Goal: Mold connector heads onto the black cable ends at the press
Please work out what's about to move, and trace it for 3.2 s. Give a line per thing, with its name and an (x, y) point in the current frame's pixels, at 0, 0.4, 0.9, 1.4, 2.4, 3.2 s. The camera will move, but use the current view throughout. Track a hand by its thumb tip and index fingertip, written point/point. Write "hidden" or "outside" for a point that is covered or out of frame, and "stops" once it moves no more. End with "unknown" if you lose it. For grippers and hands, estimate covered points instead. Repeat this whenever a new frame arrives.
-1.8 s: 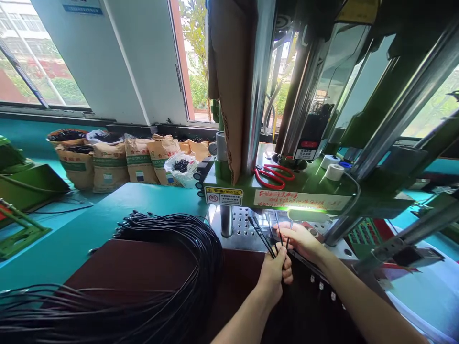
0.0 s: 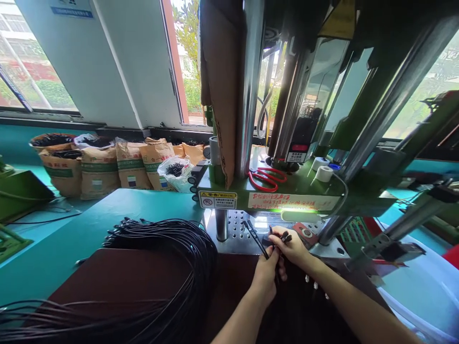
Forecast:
small bunch of black cables: (271, 253) (266, 251) (278, 255) (288, 259) (285, 252) (285, 250)
left hand: (281, 245)/(278, 253) (274, 238)/(273, 248) (290, 251)/(290, 260) (300, 258)/(298, 266) (284, 254)/(278, 261) (282, 255)/(282, 261)
right hand: (271, 235)/(272, 242) (261, 232)/(265, 237) (271, 233)/(268, 238) (276, 238)/(279, 243) (277, 235)/(282, 239) (278, 239)/(277, 237)

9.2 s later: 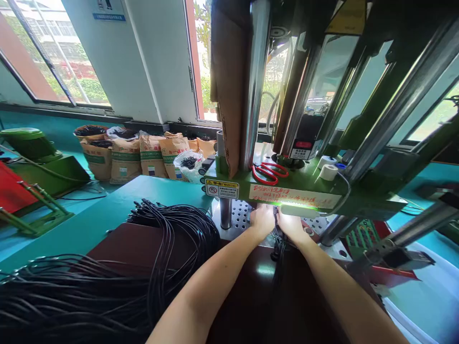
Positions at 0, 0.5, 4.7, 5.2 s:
small bunch of black cables: (280, 243) (280, 246) (277, 260) (277, 260)
left hand: (270, 213)/(272, 210) (276, 266)/(277, 257) unknown

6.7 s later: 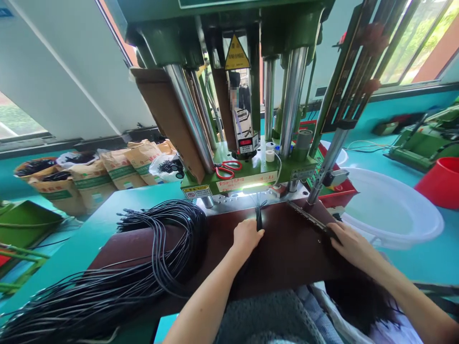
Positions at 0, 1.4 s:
long flat metal bar: (311, 219) (318, 230)
left hand: (262, 231)/(256, 228) (259, 216)/(260, 223)

